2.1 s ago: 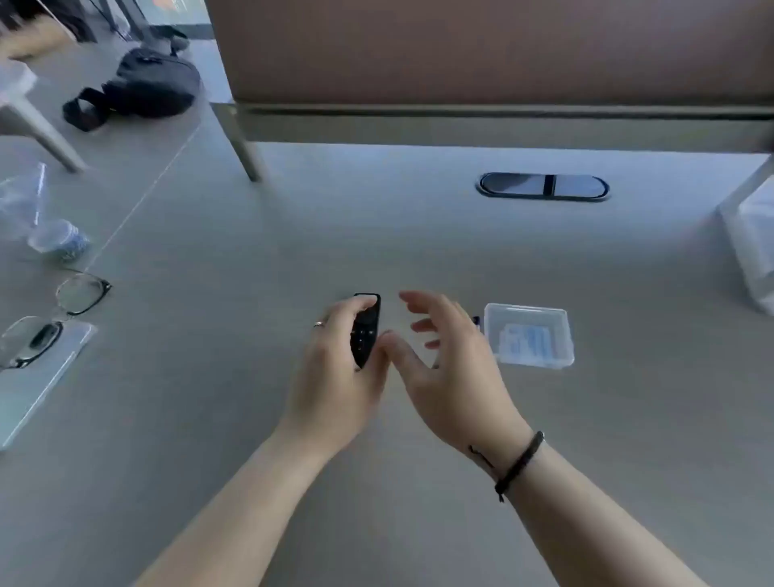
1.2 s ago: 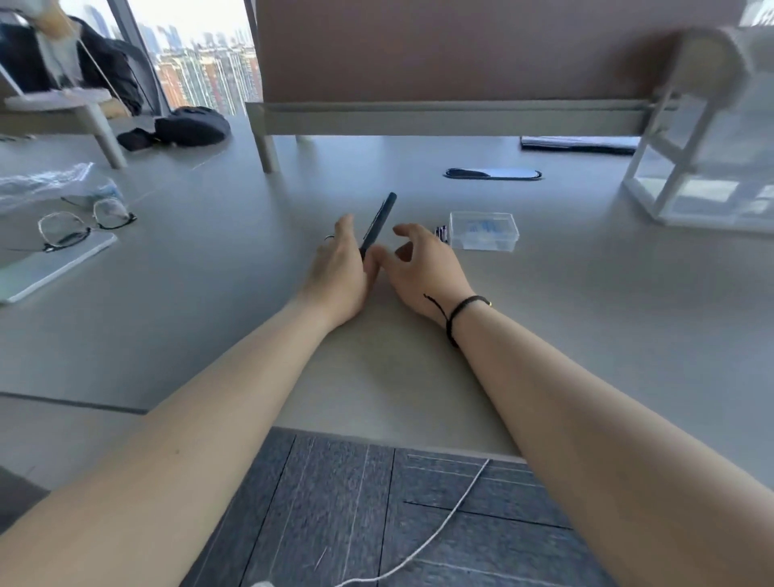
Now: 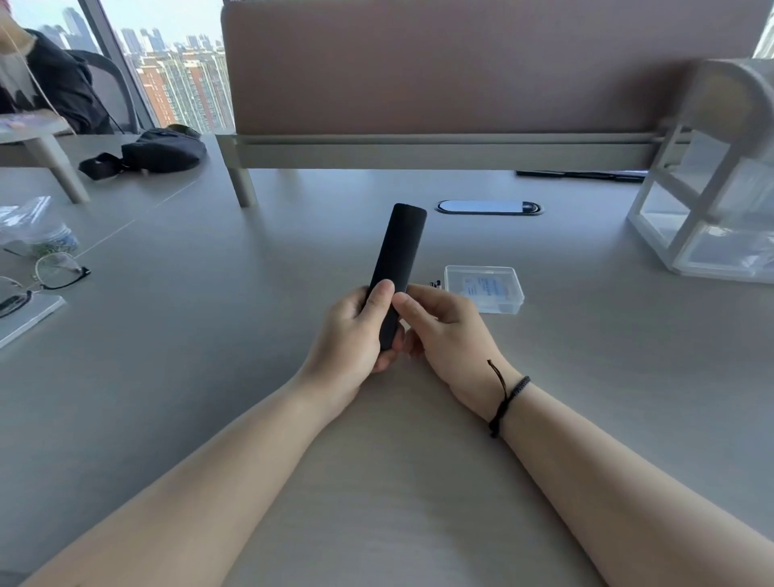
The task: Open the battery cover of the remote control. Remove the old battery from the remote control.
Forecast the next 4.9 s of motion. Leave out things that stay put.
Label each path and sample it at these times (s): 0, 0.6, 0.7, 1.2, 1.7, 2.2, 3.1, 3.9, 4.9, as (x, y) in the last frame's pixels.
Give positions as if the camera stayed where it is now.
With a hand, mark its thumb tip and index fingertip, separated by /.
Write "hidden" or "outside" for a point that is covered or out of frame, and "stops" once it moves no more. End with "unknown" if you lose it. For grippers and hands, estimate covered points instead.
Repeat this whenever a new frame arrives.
black remote control: (394, 274) (402, 279) (398, 278) (376, 266) (379, 267) (363, 268) (334, 263) (380, 284) (374, 299)
black battery cover: (387, 329) (397, 337) (394, 337) (386, 328) (391, 322) (381, 325) (361, 360) hidden (276, 315)
black and gold battery: hidden hidden hidden hidden hidden hidden (351, 306) (383, 327) (374, 337)
black and gold battery: hidden hidden hidden hidden hidden hidden (341, 309) (373, 325) (365, 335)
left hand: (386, 283)/(405, 313) (392, 289)/(416, 317) (390, 289)/(410, 317) (377, 286)/(392, 294) (384, 291)/(395, 285) (368, 284)/(380, 277) (349, 274)/(357, 273) (374, 280)/(418, 298) (373, 286)/(407, 310)
right hand: (400, 294)/(392, 322) (406, 301)/(394, 327) (403, 299)/(391, 325) (382, 315)/(382, 293) (391, 324)/(393, 301) (389, 338)/(397, 295) (385, 363)/(371, 341) (385, 341)/(379, 322) (383, 356)/(379, 346)

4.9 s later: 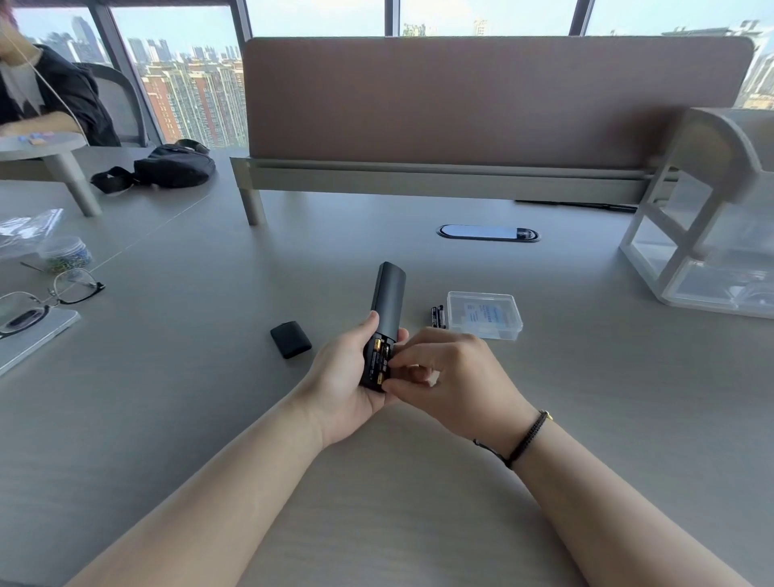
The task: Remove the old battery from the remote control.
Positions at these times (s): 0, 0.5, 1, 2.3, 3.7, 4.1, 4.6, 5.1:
black remote control: (383, 326) (385, 328) (385, 325) (380, 318) (390, 303) (332, 292) (353, 305) (389, 308)
black and gold battery: (382, 362) (383, 362) (384, 359) (388, 356) (413, 354) (421, 361) (418, 374) (418, 374)
black and gold battery: (374, 359) (375, 359) (376, 356) hidden hidden hidden (352, 337) (379, 350)
left hand: (382, 313)/(414, 336) (383, 313)/(415, 337) (384, 313)/(411, 333) (392, 325)/(405, 340) (401, 321)/(399, 336) (345, 293)/(354, 315) (343, 286)/(381, 314) (386, 305)/(413, 342)
right hand: (391, 380)/(387, 370) (390, 374)/(386, 374) (394, 370)/(400, 387) (398, 376)/(402, 389) (401, 360)/(405, 352) (402, 352)/(405, 334) (410, 334)/(420, 331) (391, 354)/(389, 344)

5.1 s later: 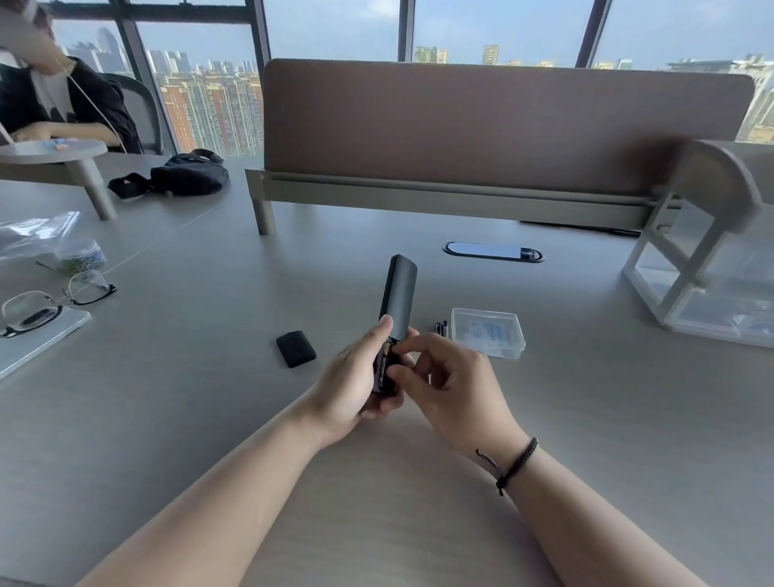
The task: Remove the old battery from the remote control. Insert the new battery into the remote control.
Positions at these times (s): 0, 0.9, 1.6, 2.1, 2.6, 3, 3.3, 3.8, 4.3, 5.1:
black remote control: (394, 322) (404, 321) (407, 323) (413, 327) (404, 324) (403, 322) (373, 308) (351, 315) stops
black and gold battery: (383, 363) hidden hidden hidden hidden hidden (446, 351) (429, 384) stops
left hand: (391, 319)/(416, 357) (404, 366)/(414, 353) (404, 365)/(420, 358) (413, 375)/(427, 349) (410, 369)/(419, 359) (417, 372)/(417, 341) (416, 338)/(398, 320) (361, 303)/(378, 327) (359, 308)/(386, 329) (357, 304)/(384, 324)
right hand: (395, 367)/(394, 358) (402, 360)/(397, 362) (400, 365)/(398, 368) (409, 369)/(407, 370) (396, 363)/(400, 372) (398, 370)/(407, 370) (449, 338)/(453, 335) (447, 336)/(450, 349) (447, 350)/(438, 343) (437, 318)/(427, 317)

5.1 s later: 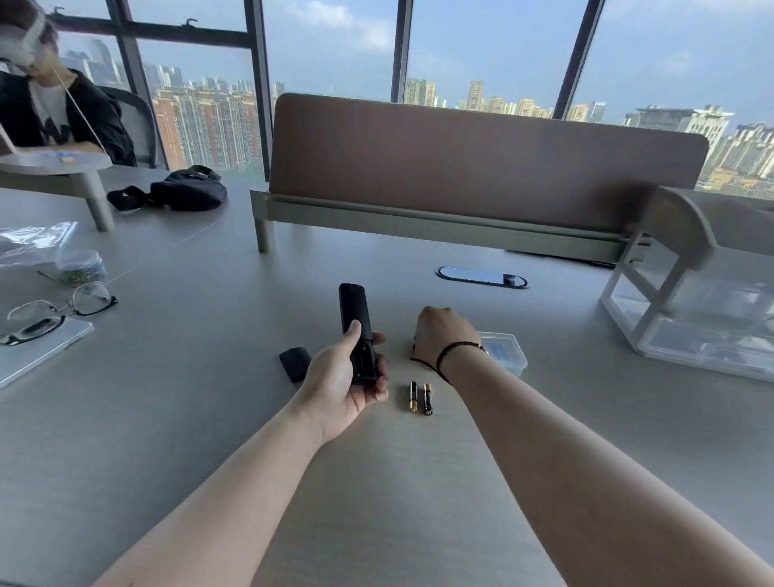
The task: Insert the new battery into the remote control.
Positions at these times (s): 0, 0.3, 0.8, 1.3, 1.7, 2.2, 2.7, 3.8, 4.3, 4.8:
black remote control: (358, 332) (359, 331) (366, 332) (365, 329) (367, 331) (367, 331) (378, 336) (379, 340) (374, 335) (369, 331)
black and purple battery: hidden hidden (401, 330) (415, 329) (408, 356) (427, 343) (405, 346) (375, 373) (373, 365) (367, 363)
left hand: (362, 323)/(386, 343) (362, 322)/(386, 342) (399, 343)/(397, 348) (400, 342)/(406, 343) (397, 346)/(402, 347) (394, 347)/(398, 344) (379, 318)/(398, 364) (357, 313)/(410, 357) (353, 314)/(400, 352) (352, 309)/(390, 345)
right hand: (433, 339)/(424, 337) (431, 335)/(426, 335) (403, 354)/(402, 353) (425, 346)/(426, 347) (420, 372)/(397, 338) (424, 356)/(422, 334) (391, 363)/(407, 342) (366, 387)/(373, 348) (363, 385)/(373, 369) (371, 384)/(368, 372)

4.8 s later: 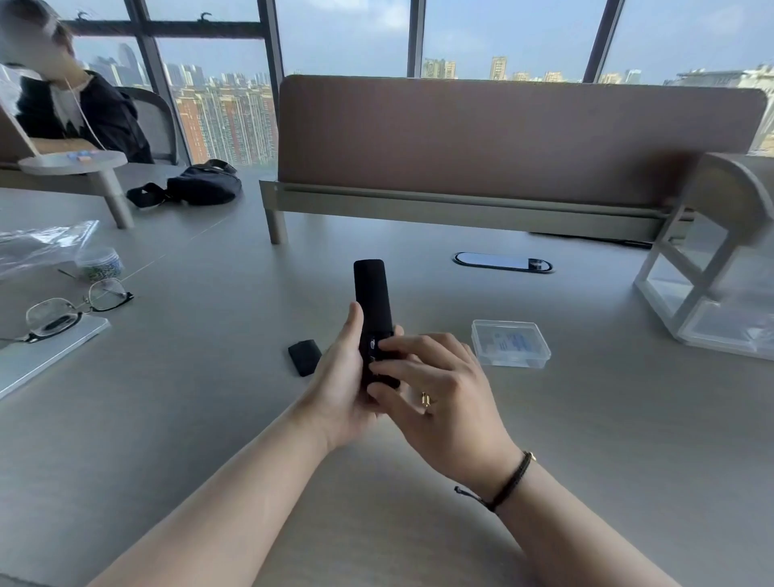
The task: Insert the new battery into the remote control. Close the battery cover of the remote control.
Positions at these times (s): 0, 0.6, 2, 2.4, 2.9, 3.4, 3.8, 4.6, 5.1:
black remote control: (376, 323) (391, 334) (376, 324) (378, 324) (386, 328) (387, 328) (334, 306) (304, 293) (363, 314)
black battery cover: (305, 357) (305, 357) (305, 357) (305, 357) (305, 357) (305, 357) (322, 347) (358, 326) (429, 344)
black and purple battery: (373, 357) (390, 370) (375, 360) (376, 361) (379, 365) (377, 364) (336, 336) (315, 326) (380, 353)
black and purple battery: hidden hidden (388, 356) (389, 356) (393, 365) (389, 364) (347, 332) (326, 321) (390, 352)
left hand: (357, 300)/(398, 338) (378, 302)/(416, 355) (356, 297)/(408, 340) (360, 297)/(409, 345) (368, 300)/(414, 355) (369, 303)/(408, 356) (337, 285)/(361, 311) (287, 278)/(336, 289) (392, 340)/(394, 318)
right hand: (377, 380)/(374, 367) (418, 379)/(402, 375) (386, 378)/(391, 374) (384, 379)/(391, 370) (381, 393)/(423, 381) (382, 383)/(418, 388) (380, 325)/(400, 366) (347, 347)/(355, 338) (437, 359)/(438, 348)

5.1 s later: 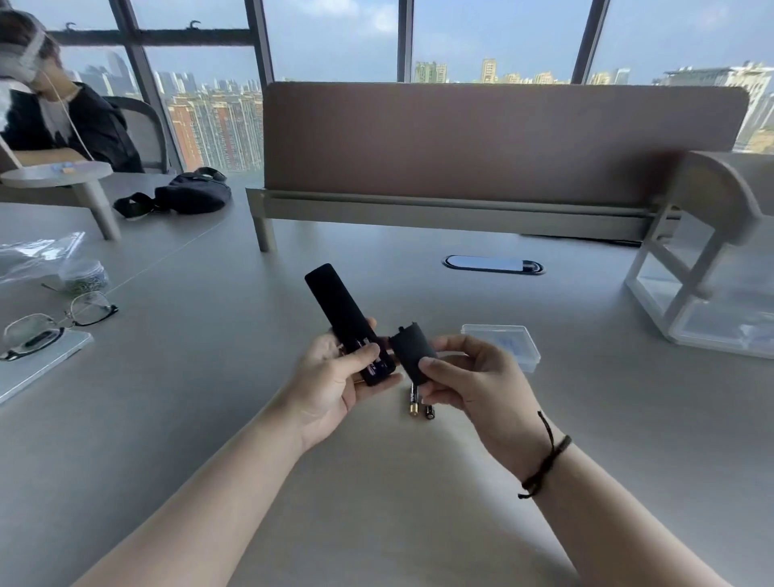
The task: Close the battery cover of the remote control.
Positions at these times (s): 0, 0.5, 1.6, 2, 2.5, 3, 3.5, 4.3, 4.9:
black remote control: (348, 323) (361, 327) (382, 332) (381, 334) (379, 337) (383, 329) (406, 361) (406, 374) (410, 385)
black battery cover: (414, 352) (400, 370) (409, 377) (407, 380) (409, 380) hidden hidden hidden hidden
black and purple battery: (376, 361) (383, 343) hidden hidden hidden hidden hidden hidden hidden
left hand: (378, 349)/(379, 326) (370, 328)/(393, 318) (407, 360)/(417, 339) (389, 336)/(416, 343) (372, 331)/(399, 318) (367, 316)/(409, 322) (395, 344)/(412, 338) (398, 351)/(411, 372) (401, 352)/(404, 388)
right hand: (424, 367)/(424, 356) (406, 380)/(412, 369) (390, 380)/(408, 362) (382, 382)/(411, 375) (386, 386)/(419, 383) (392, 375)/(410, 384) (406, 367)/(384, 369) (408, 375)/(387, 381) (407, 376)/(388, 388)

